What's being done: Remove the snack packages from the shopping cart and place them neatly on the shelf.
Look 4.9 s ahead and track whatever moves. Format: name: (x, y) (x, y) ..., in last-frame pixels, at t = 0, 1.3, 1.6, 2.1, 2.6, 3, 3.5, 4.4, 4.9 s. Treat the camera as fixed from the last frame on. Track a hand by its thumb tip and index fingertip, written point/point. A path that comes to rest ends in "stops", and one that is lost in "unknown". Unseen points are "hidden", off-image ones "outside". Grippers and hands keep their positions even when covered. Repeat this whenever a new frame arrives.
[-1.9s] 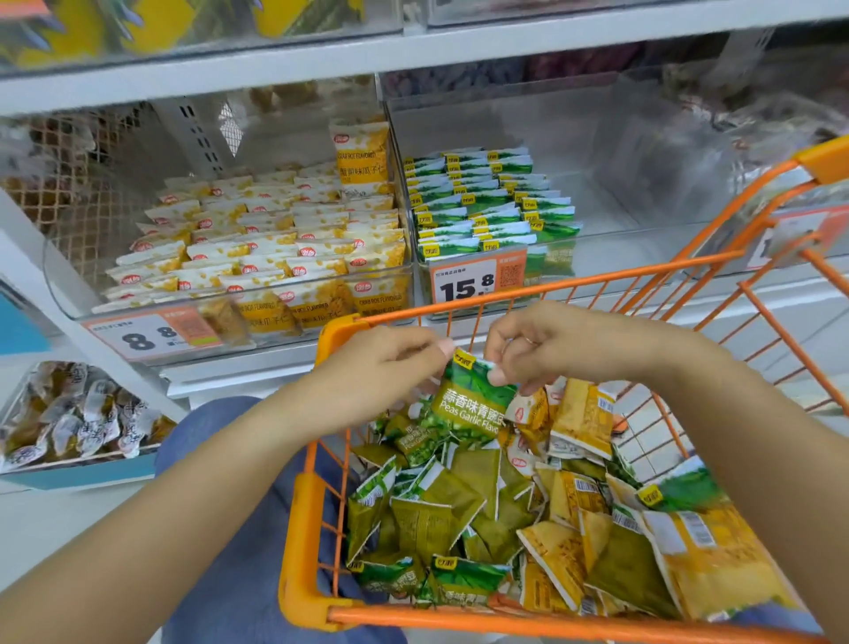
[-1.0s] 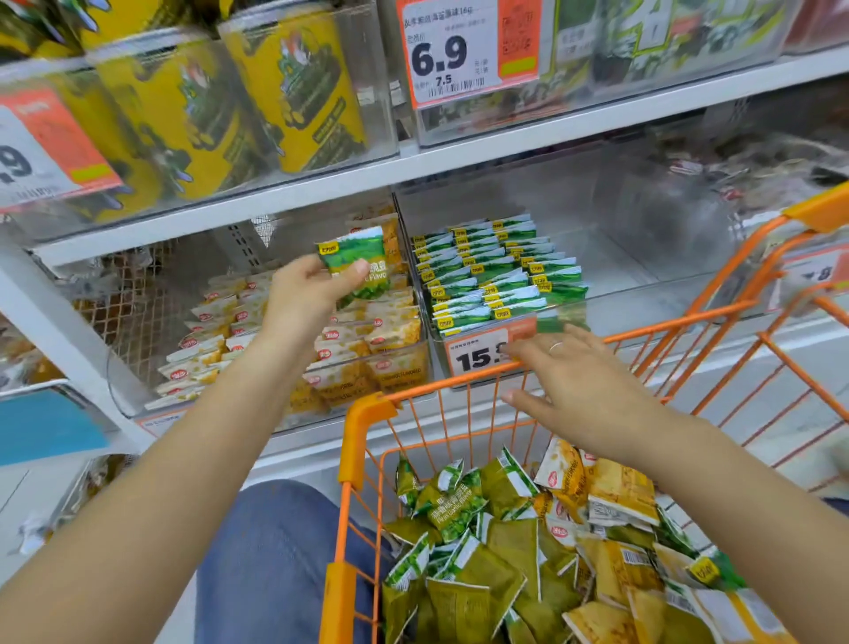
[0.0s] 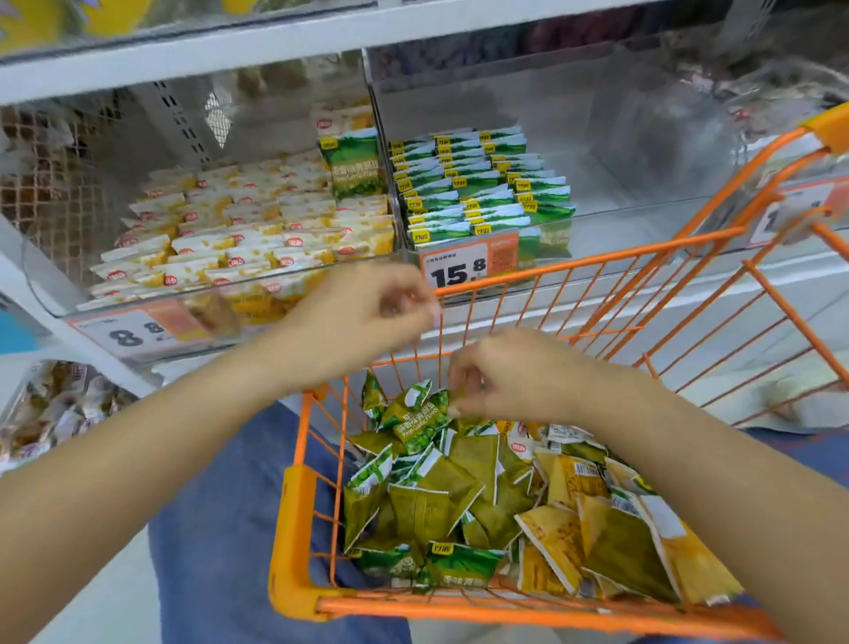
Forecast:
green garlic pea packet: (353, 163) (353, 163) (353, 163) (353, 163) (353, 163) (353, 163) (353, 163) (470, 137) (570, 231)
green garlic pea packet: hidden (433, 307) (384, 221) (344, 169) (501, 181) (555, 200) (535, 202) (548, 207) (548, 207)
left hand: (447, 307)/(440, 313) (376, 262)/(402, 273) (375, 233)/(367, 223) (338, 175)/(306, 165) (489, 190)/(494, 169) (478, 222)/(468, 224) (476, 222)/(470, 233) (456, 139)/(444, 123) (476, 186)/(465, 178)
right hand: (442, 408)/(448, 390) (446, 318)/(434, 313) (454, 260)/(453, 235) (468, 288)/(469, 243) (486, 181)/(492, 155) (553, 186)/(555, 180) (557, 211)/(563, 217) (509, 187)/(521, 98) (579, 215)/(580, 213)

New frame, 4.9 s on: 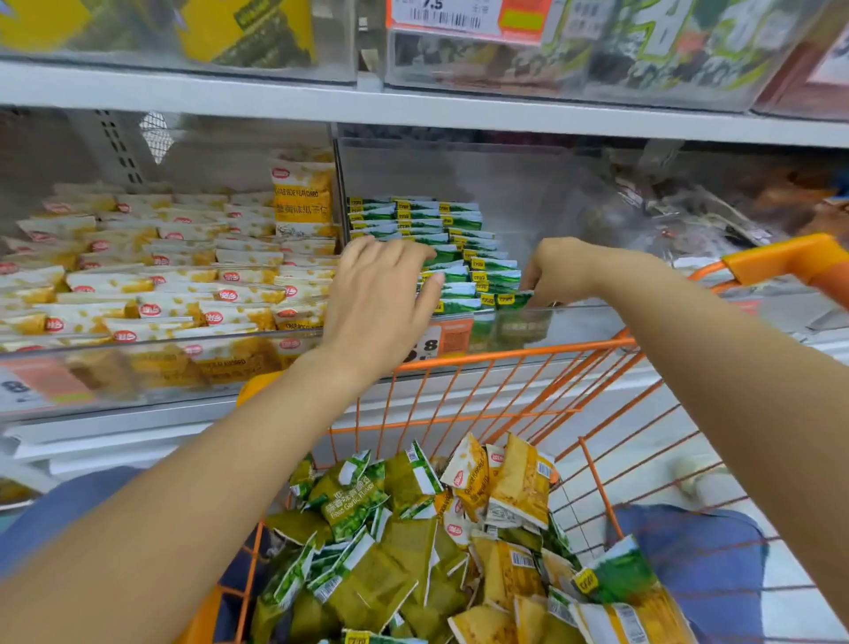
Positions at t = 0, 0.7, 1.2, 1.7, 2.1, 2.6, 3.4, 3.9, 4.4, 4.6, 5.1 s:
green garlic pea packet: (520, 316) (499, 325) (504, 330) stops
yellow sunflower seed packet: (637, 623) (637, 623) (637, 623) (517, 443) (443, 373) (355, 327) (303, 208) stops
green garlic pea packet: (365, 584) (365, 584) (365, 584) (365, 584) (365, 584) (365, 584) (365, 584) (367, 603) (383, 555) (421, 462) (425, 364)
left hand: (436, 268)/(425, 255) (418, 280)/(430, 284) (584, 589)/(531, 575) (513, 437)/(497, 416) (364, 314)/(390, 275) (340, 354)/(347, 312) (302, 210)/(298, 195) (331, 452)/(343, 433) (303, 441)/(351, 419) (344, 482)/(409, 415) (438, 387)/(429, 358)
right hand: (529, 303)/(530, 299) (491, 303)/(493, 304) (526, 401)/(558, 434) (519, 374)/(507, 367) (458, 399)/(450, 369) (361, 307)/(379, 254) (411, 338)/(418, 338) (335, 601)/(364, 536) (361, 510)/(366, 481) (402, 418)/(389, 423) (424, 377)/(416, 357)

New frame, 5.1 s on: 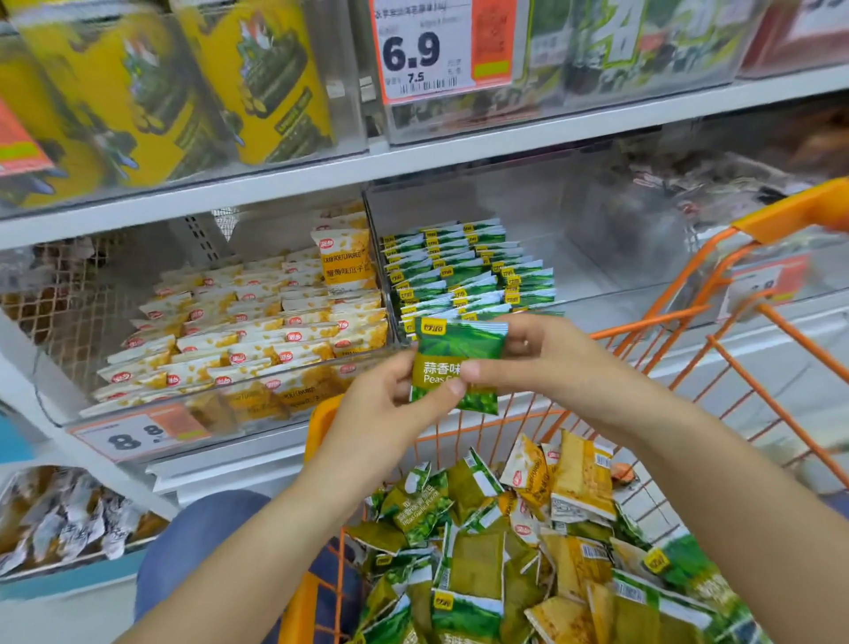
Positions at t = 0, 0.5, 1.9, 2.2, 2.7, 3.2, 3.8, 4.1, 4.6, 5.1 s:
green garlic pea packet: (458, 364) (549, 278) (534, 298) (532, 296) (532, 296) (532, 296) (532, 296) (532, 296) hidden hidden
green garlic pea packet: hidden hidden hidden hidden hidden hidden (468, 445) (499, 393) (512, 351) (551, 241)
left hand: (471, 382)/(463, 359) (469, 317)/(447, 289) (463, 316)/(453, 318) (463, 314)/(456, 321) (466, 312)/(458, 322) (449, 458)/(441, 454) (449, 421)/(424, 438) (466, 381)/(482, 397) (506, 328)/(498, 325) (428, 271)/(427, 257)
right hand: (456, 373)/(451, 359) (555, 280)/(559, 257) (519, 246)/(542, 272) (513, 236)/(533, 268) (517, 209)/(530, 240) (514, 407)/(533, 429) (484, 465)/(482, 423) (486, 414)/(478, 402) (511, 344)/(500, 343) (549, 237)/(566, 225)

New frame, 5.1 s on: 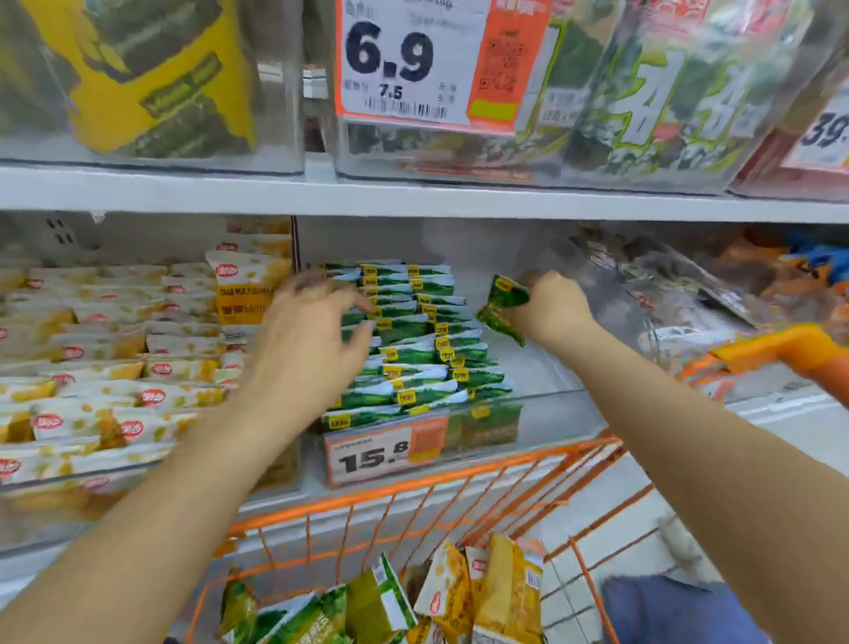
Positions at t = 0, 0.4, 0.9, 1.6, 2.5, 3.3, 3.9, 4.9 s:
green garlic pea packet: (504, 308) (475, 284) (466, 272) stops
green garlic pea packet: (378, 601) (378, 601) (378, 601) hidden (489, 450) (521, 297) (476, 279) (475, 285)
left hand: (361, 329)/(362, 310) (366, 311)/(383, 308) (365, 310)/(382, 310) (402, 579)/(428, 573) (529, 604)/(489, 572) (359, 367)/(364, 345) (362, 348)/(372, 351) (405, 400)/(413, 373)
right hand: (503, 304)/(521, 293) (491, 285)/(491, 285) (463, 283)/(473, 294) (472, 556)/(499, 584) (534, 489)/(492, 457) (513, 294)/(529, 273) (470, 294)/(490, 277) (505, 344)/(505, 359)

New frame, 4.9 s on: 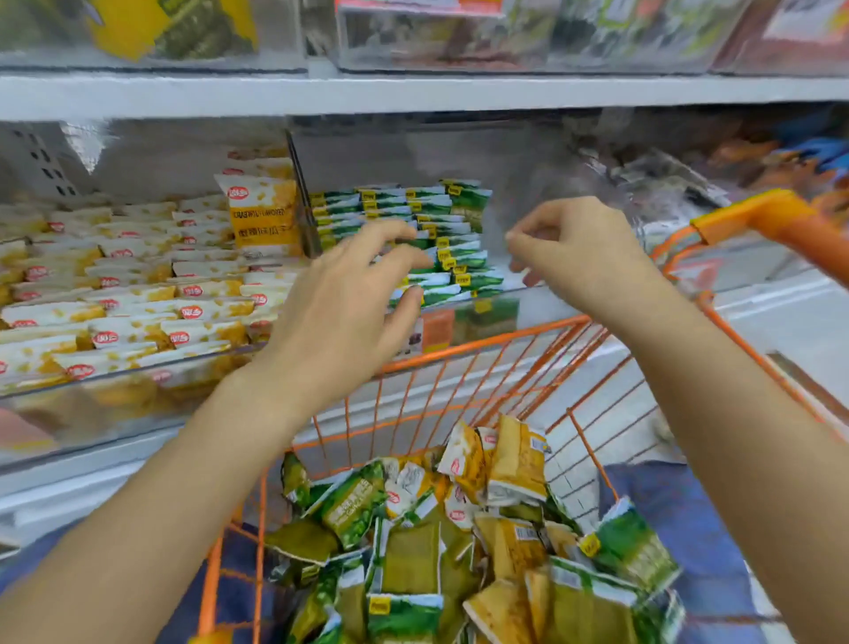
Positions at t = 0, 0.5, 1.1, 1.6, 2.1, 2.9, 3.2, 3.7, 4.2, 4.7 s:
yellow sunflower seed packet: (519, 458) (497, 461) (490, 426) (236, 210) (267, 218) (249, 244) (249, 244) hidden hidden hidden
yellow sunflower seed packet: (463, 457) (463, 457) (463, 457) (463, 457) (463, 457) (469, 478) (440, 466) (233, 233) (268, 227) (269, 250)
left hand: (420, 287)/(424, 269) (453, 433)/(443, 433) (504, 443)/(503, 403) (259, 240)/(243, 223) (277, 231)/(235, 219) (416, 427)/(430, 431) (432, 397)/(445, 419) (255, 245)/(237, 230) (270, 238)/(232, 211) (339, 262)/(343, 233)
right hand: (505, 236)/(505, 252) (490, 514)/(513, 420) (501, 414)/(488, 413) (392, 320)/(403, 291) (398, 334)/(395, 290) (467, 462)/(463, 451) (428, 450)/(446, 439) (427, 366)/(430, 314) (435, 382)/(432, 348) (485, 420)/(520, 433)

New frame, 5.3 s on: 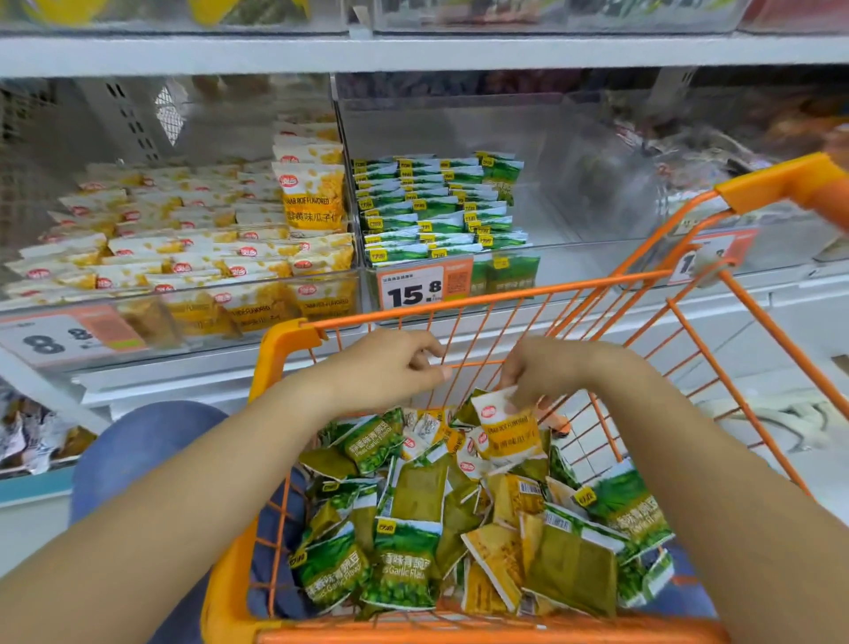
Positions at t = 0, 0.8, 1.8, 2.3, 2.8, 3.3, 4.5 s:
yellow sunflower seed packet: (508, 425) (303, 180) (306, 210) stops
green garlic pea packet: (418, 490) (418, 490) (417, 493) (433, 356) (395, 298) (507, 173) (494, 168)
left hand: (456, 372)/(448, 354) (292, 184)/(276, 174) (412, 415)/(404, 401) (455, 415)/(470, 318) (426, 319)/(415, 275) (470, 213)/(445, 131) (453, 224)/(446, 237)
right hand: (504, 410)/(515, 404) (441, 314)/(442, 282) (424, 492)/(429, 460) (443, 334)/(442, 347) (415, 273)/(422, 286) (505, 189)/(548, 189) (515, 161)/(541, 136)

